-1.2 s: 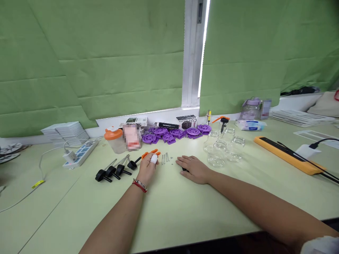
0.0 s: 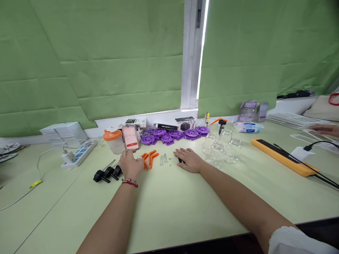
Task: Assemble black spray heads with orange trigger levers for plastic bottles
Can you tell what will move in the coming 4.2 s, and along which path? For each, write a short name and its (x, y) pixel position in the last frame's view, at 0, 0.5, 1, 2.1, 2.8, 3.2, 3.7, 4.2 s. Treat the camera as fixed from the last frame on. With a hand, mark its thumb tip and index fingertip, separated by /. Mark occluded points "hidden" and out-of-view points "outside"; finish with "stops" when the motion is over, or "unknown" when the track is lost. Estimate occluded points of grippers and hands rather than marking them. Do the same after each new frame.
black spray head with metal tube: hidden hidden (162, 159) (168, 169) (163, 174) (162, 182) stops
black spray head with metal tube: (118, 171) (118, 171) (121, 164) stops
orange trigger lever: (153, 158) (153, 158) (153, 158) (153, 158) (153, 158) (153, 158) (156, 155) (179, 154)
bunch of black nozzle tubes: (181, 160) (182, 159) hidden (188, 155) stops
left hand: (139, 157)/(137, 152) (137, 160)/(139, 161) (156, 163)/(166, 159) (172, 177)/(176, 166) (156, 169)/(164, 165) (154, 162)/(152, 162) (150, 162)/(150, 164) (168, 167)/(169, 168)
right hand: (178, 164)/(174, 153) (179, 163)/(175, 150) (176, 162)/(173, 152) (173, 160)/(170, 161) (168, 181)/(167, 178) (170, 181)/(167, 180) (166, 184)/(165, 183) (174, 157)/(171, 162)

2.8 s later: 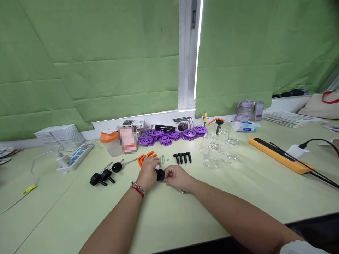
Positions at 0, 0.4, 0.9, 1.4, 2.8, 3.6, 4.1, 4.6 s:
black spray head with metal tube: (160, 175) (159, 184) (157, 186) (158, 187) (155, 171) (157, 162) (159, 164) (159, 164)
orange trigger lever: (153, 156) (153, 156) (153, 157) (174, 157) (171, 160) (167, 158) (165, 159) (164, 160)
left hand: (154, 170)/(162, 166) (152, 163)/(150, 163) (147, 163)/(148, 165) (165, 168)/(167, 170) (161, 172)/(157, 172) (164, 167)/(161, 158) (167, 169)/(165, 160) (166, 168)/(166, 157)
right hand: (166, 182)/(165, 179) (168, 182)/(165, 182) (164, 185)/(163, 184) (171, 158)/(169, 163) (174, 166)/(169, 163) (171, 168)/(173, 160) (171, 168)/(171, 163) (171, 167)/(169, 164)

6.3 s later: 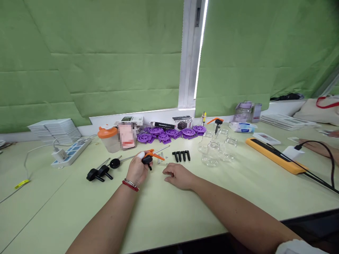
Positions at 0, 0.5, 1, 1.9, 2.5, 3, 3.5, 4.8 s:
black spray head with metal tube: (147, 160) (144, 159) (142, 159) (143, 159) (158, 166) (168, 171) (162, 169) (162, 175)
orange trigger lever: (154, 155) (151, 154) (148, 153) (148, 154) (167, 164) (171, 167) (166, 163) hidden
thin metal pin: hidden hidden hidden (151, 177) (165, 155) (166, 158) hidden hidden
left hand: (146, 153)/(149, 152) (142, 152)/(145, 152) (139, 152)/(142, 152) (140, 152)/(143, 152) (157, 156)/(161, 158) (166, 161)/(171, 163) (161, 160)/(163, 159) (169, 171)/(167, 171)
right hand: (166, 180)/(164, 176) (161, 173)/(159, 173) (156, 169)/(157, 169) (154, 193)/(153, 194) (171, 150)/(168, 148) (168, 152)/(165, 150) (163, 164)/(157, 160) (164, 172)/(152, 161)

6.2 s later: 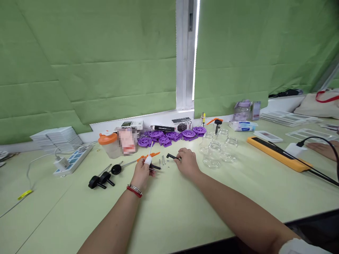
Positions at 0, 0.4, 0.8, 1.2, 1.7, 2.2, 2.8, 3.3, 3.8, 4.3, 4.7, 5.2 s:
black spray head with metal tube: (152, 166) (151, 166) (150, 163) (149, 163) (150, 162) (150, 155) (152, 154) (155, 156) (157, 160) stops
orange trigger lever: (154, 155) (152, 154) (152, 154) (153, 155) (154, 156) (154, 153) (151, 163) hidden hidden hidden hidden hidden
black nozzle tube: (171, 157) (164, 167) (167, 166) (166, 167) (164, 168) (164, 166) (162, 166) (161, 167) stops
left hand: (151, 156)/(151, 161) (150, 156)/(150, 161) (160, 165)/(153, 162) (157, 167)/(153, 162) (156, 165)/(151, 157) (156, 160)/(150, 150) (167, 175)/(150, 145) (168, 176)/(155, 146) (168, 180)/(159, 150) (170, 180)/(160, 152) (169, 179)/(160, 152) (169, 179)/(160, 155)
right hand: (175, 159)/(176, 159) (169, 169)/(168, 170) (170, 168)/(166, 169) (170, 169)/(165, 171) (169, 171)/(164, 171) (166, 170)/(162, 171) (163, 168)/(164, 172) (162, 170)/(163, 173) (162, 172)/(163, 175) stops

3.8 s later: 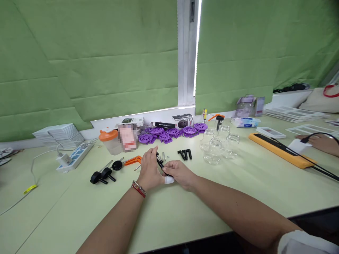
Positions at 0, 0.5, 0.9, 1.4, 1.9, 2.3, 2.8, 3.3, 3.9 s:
black spray head with metal tube: (157, 157) (158, 158) (158, 158) (157, 157) (159, 159) (159, 160) (161, 172) (161, 176) (161, 176)
orange trigger lever: hidden hidden hidden hidden hidden (151, 152) (150, 180) (150, 182) (150, 182)
left hand: (168, 176)/(159, 147) (170, 176)/(161, 149) (170, 175)/(161, 149) (169, 175)/(160, 152) (168, 174)/(162, 155) (168, 174)/(162, 152) (163, 171)/(162, 162) (162, 167)/(165, 165) (162, 166)/(167, 166)
right hand: (162, 168)/(163, 171) (162, 168)/(163, 172) (161, 168)/(163, 172) (161, 168)/(163, 172) (162, 167)/(164, 172) (161, 169)/(163, 174) (172, 161)/(169, 161) (171, 165)/(171, 167) (162, 167)/(161, 166)

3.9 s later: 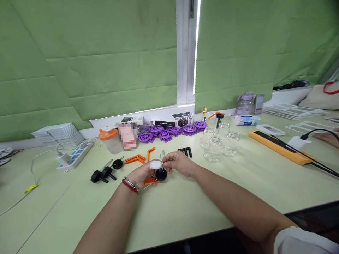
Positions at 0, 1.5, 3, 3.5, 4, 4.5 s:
left hand: (162, 164)/(167, 164) (163, 168)/(162, 169) (162, 168)/(163, 169) (163, 167)/(163, 169) (162, 167)/(165, 167) (161, 164)/(165, 163)
right hand: (162, 165)/(162, 164) (162, 175)/(161, 169) (163, 173)/(160, 170) (163, 173)/(161, 170) (163, 175)/(161, 168) (163, 172)/(163, 163)

